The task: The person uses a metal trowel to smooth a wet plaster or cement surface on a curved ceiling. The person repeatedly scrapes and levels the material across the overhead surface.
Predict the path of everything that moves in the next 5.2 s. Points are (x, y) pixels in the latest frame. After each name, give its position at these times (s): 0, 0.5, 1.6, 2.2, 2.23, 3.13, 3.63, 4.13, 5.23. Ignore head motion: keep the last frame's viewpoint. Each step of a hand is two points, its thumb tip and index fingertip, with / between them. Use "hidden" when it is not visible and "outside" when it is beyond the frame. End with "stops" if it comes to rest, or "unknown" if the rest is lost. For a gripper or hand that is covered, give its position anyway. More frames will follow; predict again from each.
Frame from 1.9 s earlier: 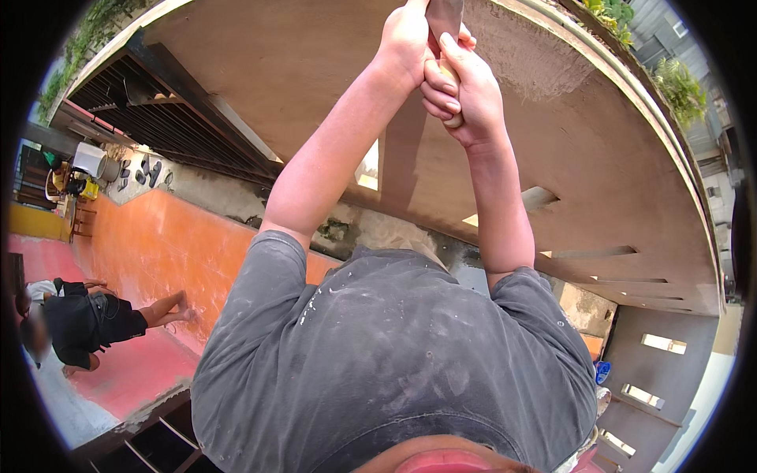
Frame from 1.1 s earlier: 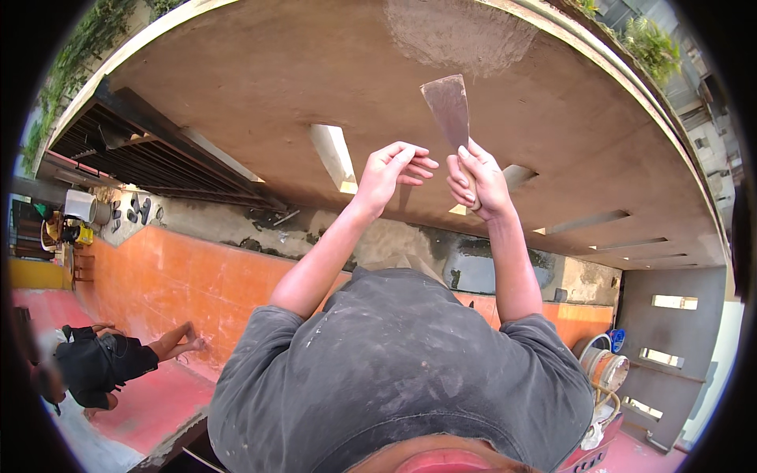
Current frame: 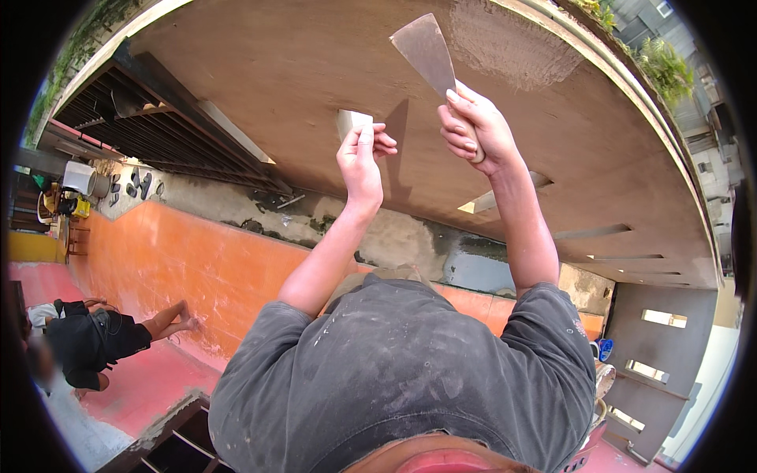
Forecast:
metal scraper with wooden handle: (440, 78) (428, 171) (513, 166) (568, 138) (584, 133) (549, 15) (521, 37) (519, 139) (483, 123)
left hand: (366, 127)/(381, 126) (381, 120)/(389, 116) (466, 163)/(461, 165) (476, 152)/(482, 149) (477, 149)/(483, 146) (440, 165)/(448, 161) (422, 167)/(429, 163) (458, 184)/(464, 178) (499, 178)/(494, 151)
right hand: (451, 92)/(430, 80) (435, 191)/(417, 171) (514, 182)/(503, 169) (571, 164)/(565, 136) (585, 160)/(580, 129) (587, 38)/(557, 11) (562, 50)/(524, 28) (521, 144)/(508, 148) (495, 91)/(495, 115)

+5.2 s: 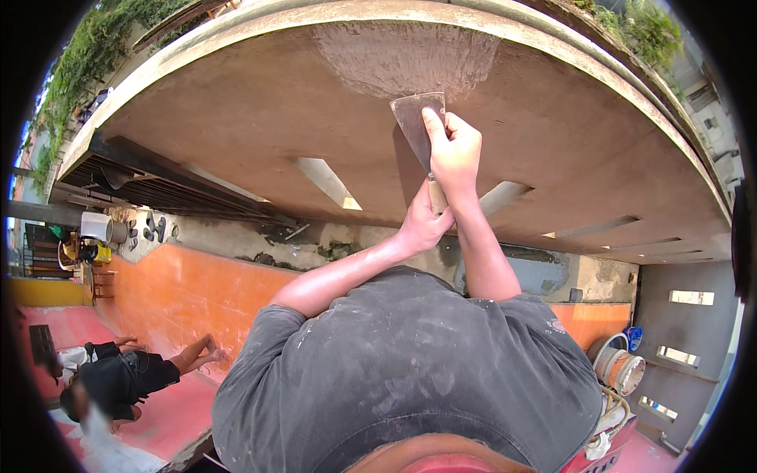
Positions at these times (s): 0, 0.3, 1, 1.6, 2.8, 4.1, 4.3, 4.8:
metal scraper with wooden handle: (426, 148) (423, 144) (418, 148) (423, 121) (443, 156) (473, 126) (480, 119) (487, 107)
left hand: (457, 204)/(450, 173) (451, 209)/(449, 183) (435, 205)/(437, 186) (430, 186)/(427, 170) (464, 195)/(458, 185) (486, 184)/(488, 167) (492, 181)/(491, 165) (496, 173)/(495, 156)
right hand: (426, 111)/(434, 138) (426, 108)/(429, 135) (432, 101)/(419, 120) (444, 84)/(430, 90) (460, 119)/(451, 140) (491, 78)/(476, 92) (494, 74)/(480, 87) (504, 63)/(486, 80)

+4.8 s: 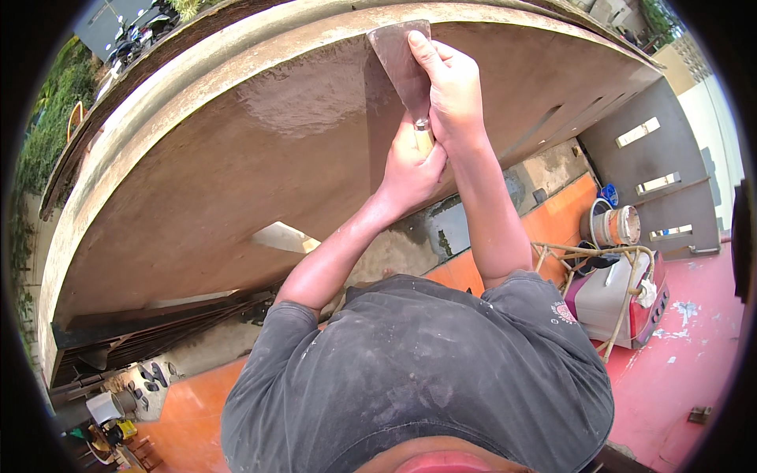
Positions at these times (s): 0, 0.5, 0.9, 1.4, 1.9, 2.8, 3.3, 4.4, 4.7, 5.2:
metal scraper with wooden handle: (413, 90) (406, 110) (407, 90) (407, 148) (425, 155) (364, 282) (340, 250) (398, 177) (407, 157) (387, 154)
left hand: (447, 142)/(436, 127) (444, 148)/(433, 136) (445, 138)/(435, 118) (433, 180)/(424, 169) (416, 218)/(407, 200) (378, 318)/(366, 298) (330, 307)/(304, 289) (375, 168)/(403, 165) (367, 138)/(409, 147) (335, 137)/(384, 155)
right hand: (414, 44)/(403, 66) (404, 56)/(395, 78) (404, 38)/(393, 61) (405, 139)/(396, 135) (417, 159)/(400, 173) (365, 284)/(366, 298) (343, 256)/(346, 271) (418, 178)/(405, 190) (424, 160)/(423, 181) (406, 164)/(419, 189)

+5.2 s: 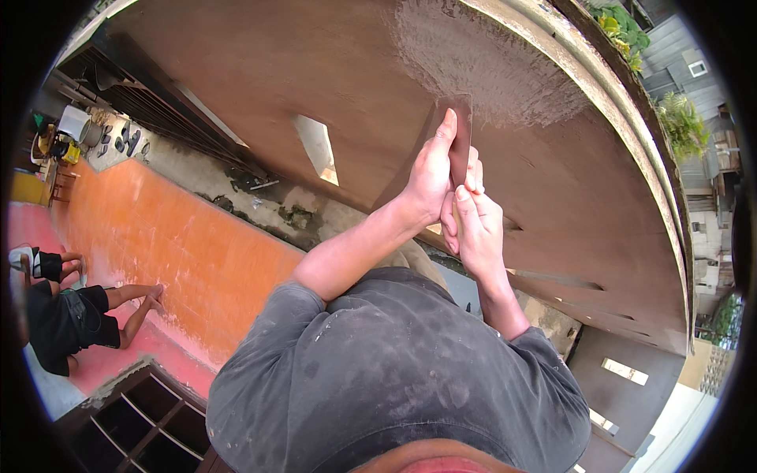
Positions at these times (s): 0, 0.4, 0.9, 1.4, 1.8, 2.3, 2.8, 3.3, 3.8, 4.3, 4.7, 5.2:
metal scraper with wooden handle: (458, 163) (450, 162) (435, 136) (428, 147) (449, 151) (436, 142) (419, 136) (419, 119) (424, 105) (424, 90) (416, 114) (413, 89)
left hand: (437, 109)/(455, 162) (433, 109)/(448, 161) (416, 88)/(435, 137) (407, 96)/(430, 137) (426, 148)/(413, 125) (438, 125)/(452, 115) (425, 122)/(439, 113) (436, 103)/(445, 94) (446, 89)/(459, 79) (445, 64)/(458, 55) (438, 91)/(450, 78) (434, 64)/(444, 59)
right hand: (463, 187)/(450, 215) (452, 188)/(443, 221) (440, 164)/(434, 198) (431, 166)/(423, 199) (451, 177)/(438, 145) (423, 169)/(417, 146) (392, 159)/(394, 140) (388, 141)/(391, 116) (388, 127)/(406, 92) (389, 113)/(403, 75) (390, 138)/(400, 99) (387, 115)/(394, 77)

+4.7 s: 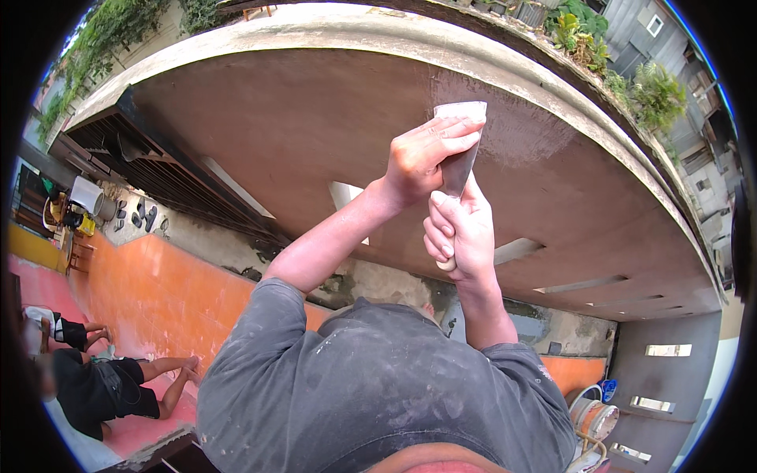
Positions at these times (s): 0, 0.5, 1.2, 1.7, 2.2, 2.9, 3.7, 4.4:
metal scraper with wooden handle: (455, 171) (450, 152) (442, 140) (476, 216) (485, 208) (484, 200) (486, 204) (476, 192)
left hand: (467, 149)/(476, 139) (461, 129)/(469, 124) (446, 117)/(463, 113) (447, 200)/(461, 195) (469, 158)/(497, 200) (458, 152)/(493, 192) (460, 156)/(495, 195) (452, 143)/(488, 182)
right hand: (440, 193)/(439, 161) (435, 175)/(432, 144) (428, 169)/(425, 140) (477, 231)/(460, 211) (482, 223)/(481, 222) (474, 224)/(471, 221) (477, 228)/(479, 234) (469, 215)/(473, 230)

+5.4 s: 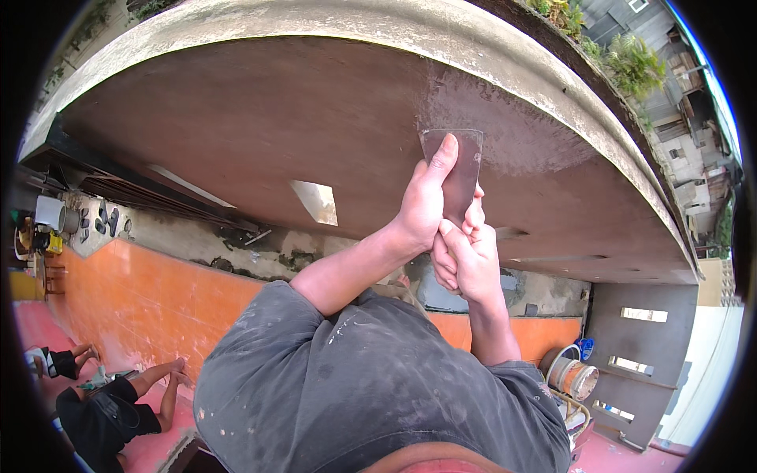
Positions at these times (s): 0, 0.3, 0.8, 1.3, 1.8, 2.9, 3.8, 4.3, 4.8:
metal scraper with wooden handle: (457, 199) (456, 200) (457, 193) (465, 223) (499, 247) (479, 203) (453, 198) (450, 202) (437, 191)
left hand: (435, 135)/(469, 189) (439, 131)/(471, 187) (447, 121)/(471, 176) (445, 163)/(458, 157) (465, 208)/(465, 204) (441, 223)/(453, 216) (454, 181)/(472, 169) (451, 183)/(465, 176) (448, 172)/(462, 159)
right hand: (443, 222)/(450, 254) (442, 219)/(447, 249) (445, 210)/(448, 236) (457, 243)/(449, 252) (497, 262)/(493, 271) (485, 216)/(470, 222) (435, 223)/(423, 211) (429, 232)/(416, 203) (420, 228)/(406, 202)

